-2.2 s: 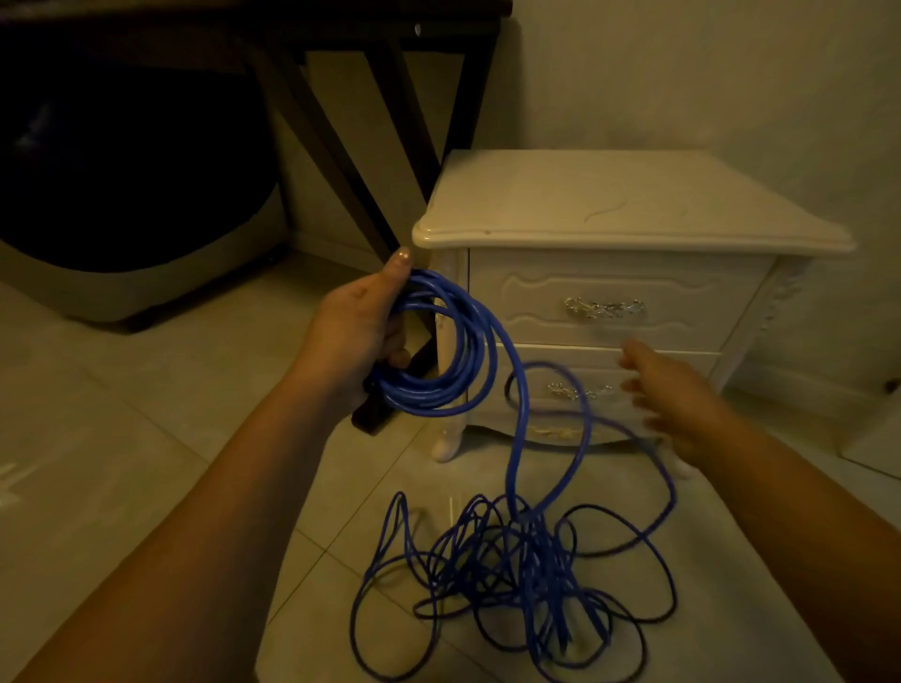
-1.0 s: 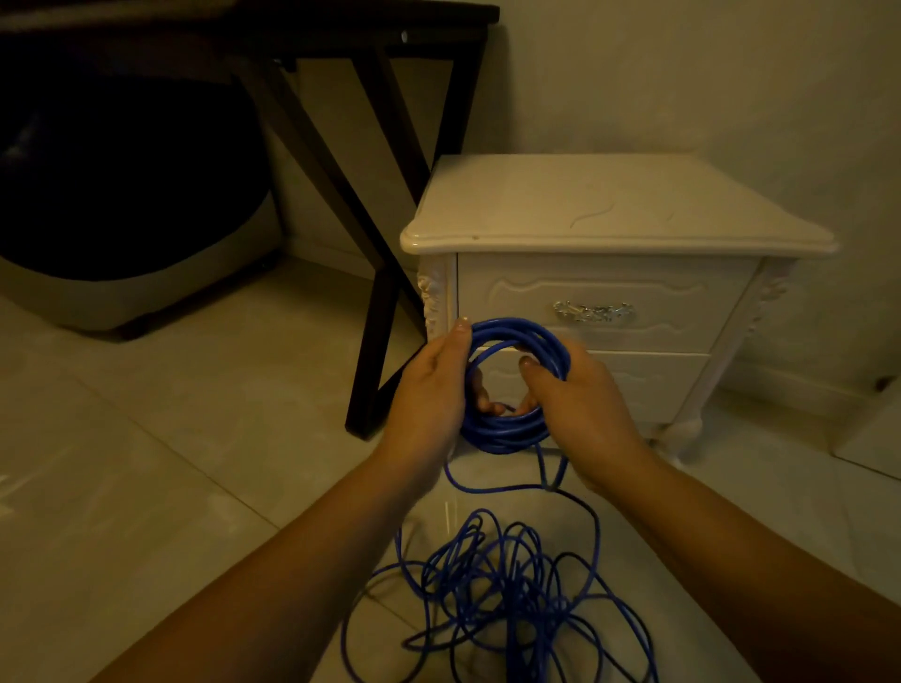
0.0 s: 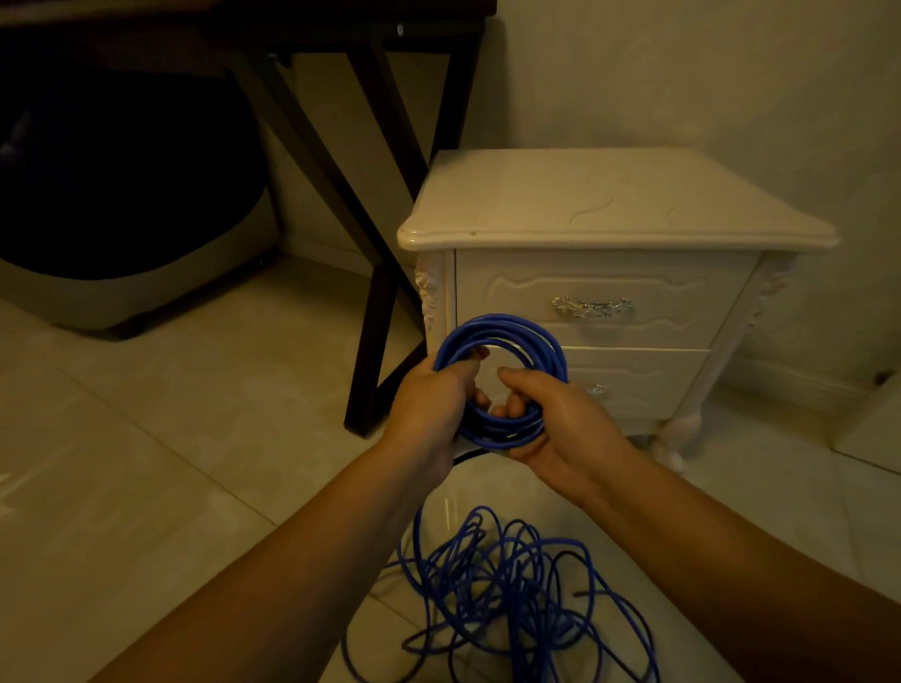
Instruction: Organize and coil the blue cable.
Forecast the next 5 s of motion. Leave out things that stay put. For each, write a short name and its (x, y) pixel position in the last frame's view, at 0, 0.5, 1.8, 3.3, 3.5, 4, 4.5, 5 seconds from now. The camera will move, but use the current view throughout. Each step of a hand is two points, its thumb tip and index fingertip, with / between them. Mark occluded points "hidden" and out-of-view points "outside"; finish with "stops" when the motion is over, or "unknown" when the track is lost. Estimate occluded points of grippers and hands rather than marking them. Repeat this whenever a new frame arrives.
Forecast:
blue cable: (504, 434) (504, 437) (499, 480) (507, 433) (497, 426) (501, 467) (488, 435) (499, 447)
left hand: (475, 358)/(490, 353) (482, 353)/(500, 341) (503, 419)/(516, 359) (474, 343)/(492, 335) (463, 357)/(477, 348) (491, 413)/(502, 382) (458, 360)/(471, 345) (477, 379)/(486, 370)
right hand: (498, 370)/(512, 397) (501, 374)/(504, 368) (498, 394)/(492, 372) (503, 372)/(509, 359) (503, 367)/(503, 368) (488, 397)/(501, 392) (486, 374)/(482, 356) (502, 400)/(516, 401)

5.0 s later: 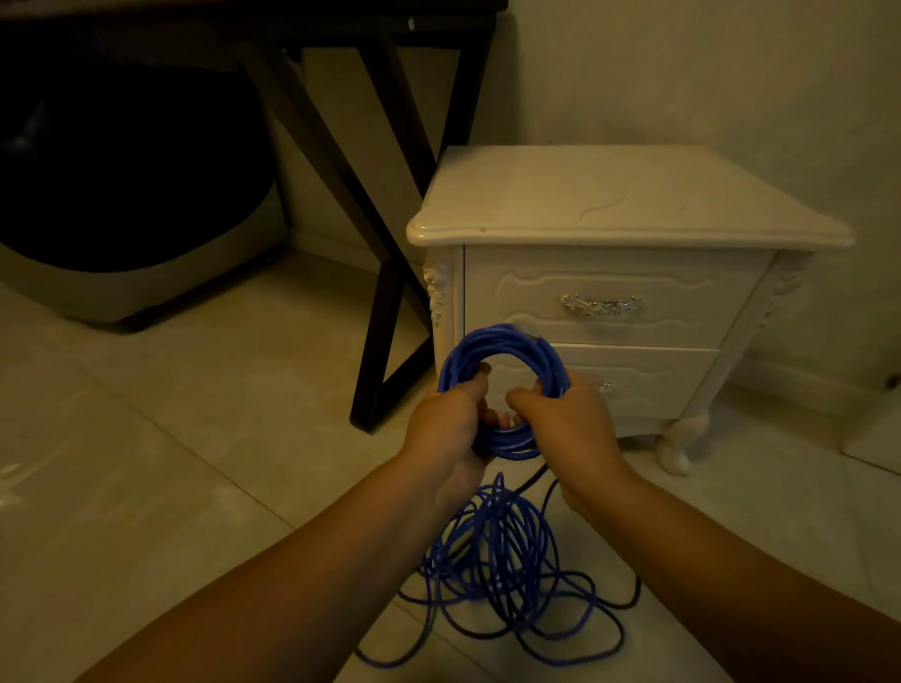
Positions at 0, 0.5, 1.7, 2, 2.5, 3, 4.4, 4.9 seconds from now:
blue cable: (507, 444) (514, 477) (496, 422) (510, 431) (505, 440) (484, 421) (593, 403) (572, 406)
left hand: (485, 375)/(494, 366) (515, 432)/(532, 363) (469, 338)/(476, 319) (500, 360)/(494, 351) (487, 353)/(501, 337) (451, 340)/(453, 328) (528, 422)/(549, 439) (517, 404)/(510, 398)
right hand: (510, 396)/(525, 398) (520, 404)/(509, 379) (491, 372)/(488, 387) (529, 367)/(517, 380) (507, 372)/(509, 370) (474, 374)/(478, 366) (601, 322)/(604, 315) (574, 361)/(574, 362)

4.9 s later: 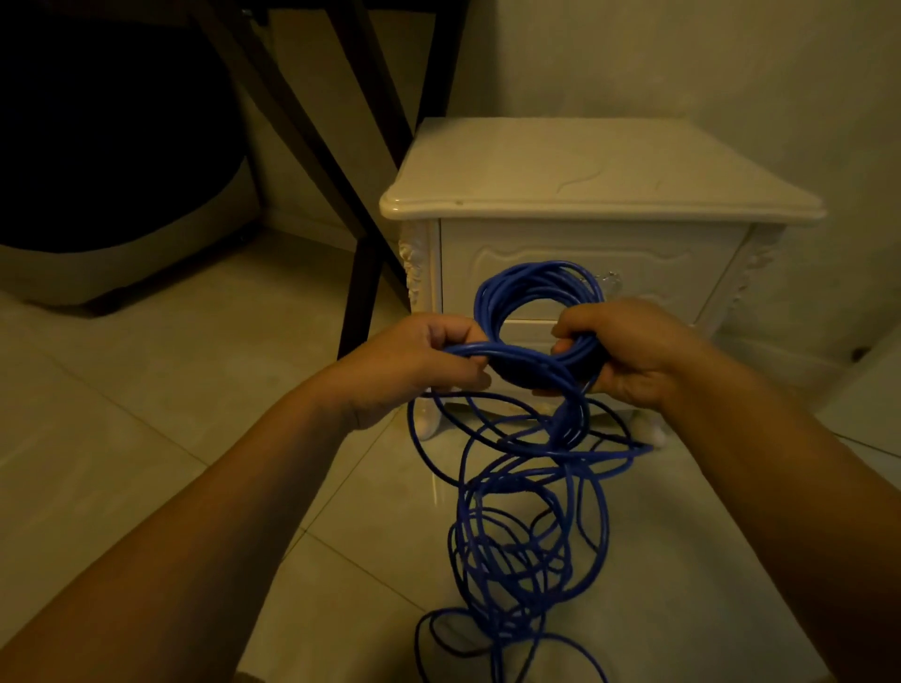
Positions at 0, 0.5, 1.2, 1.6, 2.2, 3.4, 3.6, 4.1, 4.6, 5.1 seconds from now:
blue cable: (546, 380) (506, 446) (478, 469) (470, 429) (457, 413) (554, 396) (547, 404) (529, 387) (503, 434) (543, 423)
left hand: (490, 379)/(483, 372) (491, 327)/(477, 314) (485, 361)/(479, 392) (450, 337)/(465, 326) (452, 299)/(459, 309) (526, 429)/(529, 406) (503, 408)/(499, 395) (470, 377)/(464, 394) (479, 350)/(483, 381) (510, 367)/(511, 391)
right hand: (550, 335)/(549, 336) (518, 407)/(522, 398) (487, 360)/(460, 395) (610, 314)/(584, 331) (496, 330)/(461, 316) (567, 274)/(589, 292) (617, 251)/(623, 267) (592, 278)/(588, 289) (537, 371)/(546, 365) (559, 336)/(571, 350)

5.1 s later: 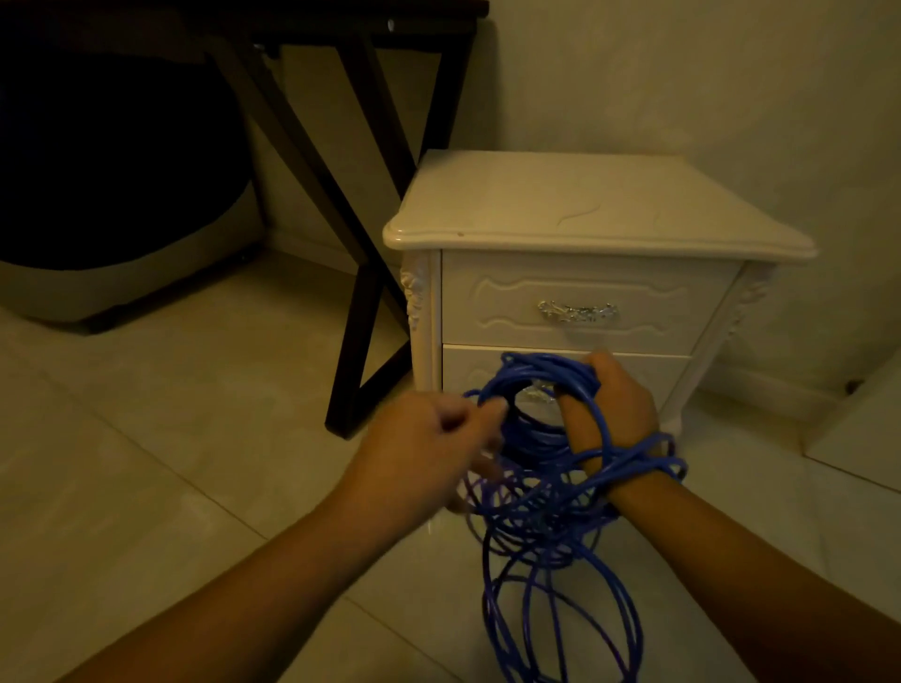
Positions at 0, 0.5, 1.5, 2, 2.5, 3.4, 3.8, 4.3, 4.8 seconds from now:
blue cable: (542, 458) (579, 431) (432, 357) (475, 455) (468, 443) (447, 416) (466, 427) (481, 434) (479, 479)
left hand: (510, 403)/(511, 427) (455, 416)/(479, 398) (376, 290)/(377, 283) (470, 379)/(486, 368) (454, 359)/(467, 348) (416, 331)/(423, 306) (433, 358)/(439, 341) (464, 365)/(459, 337) (484, 418)/(498, 335)
right hand: (558, 369)/(570, 383) (596, 337)/(589, 333) (575, 428)/(556, 389) (542, 307)/(513, 280) (520, 310)/(484, 349) (454, 391)/(491, 323) (475, 368)/(536, 327) (487, 364)/(502, 360) (469, 409)/(464, 363)

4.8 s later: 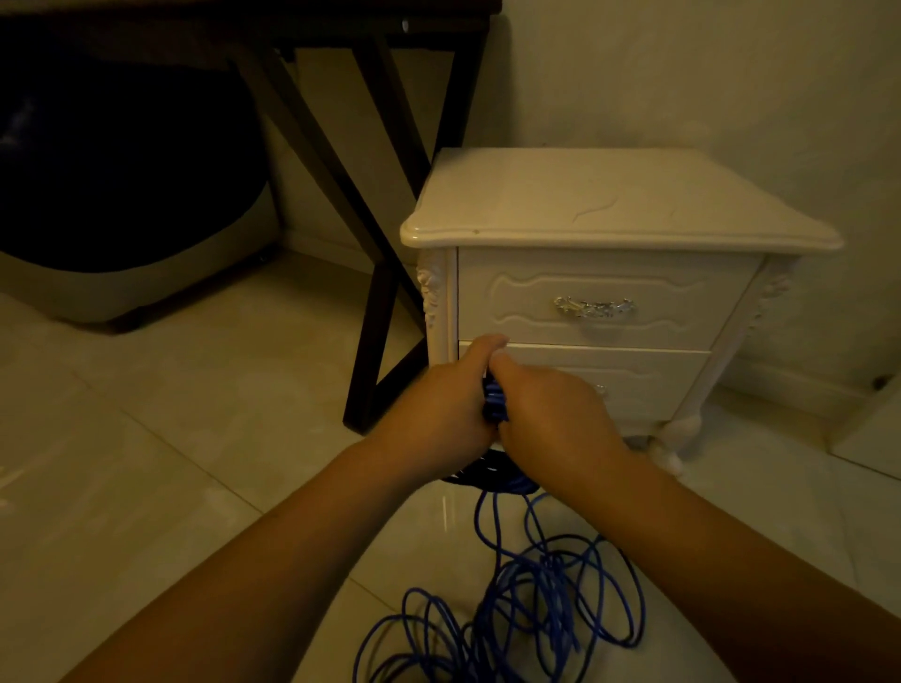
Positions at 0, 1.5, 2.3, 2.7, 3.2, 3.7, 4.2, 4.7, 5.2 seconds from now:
blue cable: (498, 472) (501, 439) (504, 442) (503, 488) (501, 478) (493, 436) (509, 461) (508, 440) (517, 445)
left hand: (503, 412)/(515, 330) (496, 398)/(520, 341) (480, 371)/(485, 357) (505, 426)/(519, 328) (496, 389)/(505, 374) (464, 346)/(467, 347) (508, 428)/(516, 383) (478, 353)/(487, 351) (501, 373)/(502, 374)
right hand: (488, 403)/(482, 358) (501, 390)/(496, 365) (509, 375)/(522, 351) (499, 410)/(494, 351) (501, 413)/(506, 382) (486, 384)/(496, 378) (499, 414)/(487, 380) (501, 400)/(510, 381) (521, 369)/(521, 360)

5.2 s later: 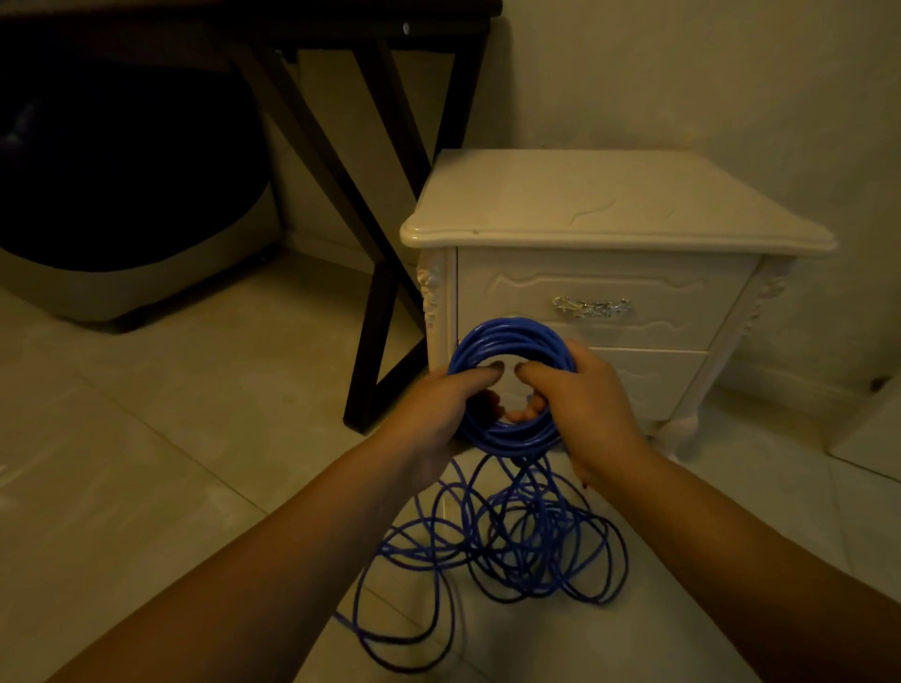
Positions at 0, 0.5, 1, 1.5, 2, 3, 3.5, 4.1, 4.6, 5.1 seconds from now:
blue cable: (514, 442) (530, 460) (532, 443) (517, 425) (497, 411) (488, 421) (514, 437) (519, 441) (522, 444) (603, 397)
left hand: (499, 371)/(500, 373) (504, 385)/(540, 350) (481, 337)/(492, 300) (482, 353)/(486, 321) (454, 342)/(471, 306) (451, 348)/(439, 319) (510, 380)/(492, 341) (502, 363)/(526, 344) (506, 351)/(521, 341) (570, 421)/(578, 388)
right hand: (519, 368)/(519, 358) (514, 374)/(523, 358) (613, 344)/(554, 336) (521, 347)/(539, 354) (540, 343)/(519, 334) (473, 392)/(494, 349) (533, 386)/(527, 373) (521, 389)/(535, 369) (513, 389)/(515, 365) (602, 328)/(584, 325)

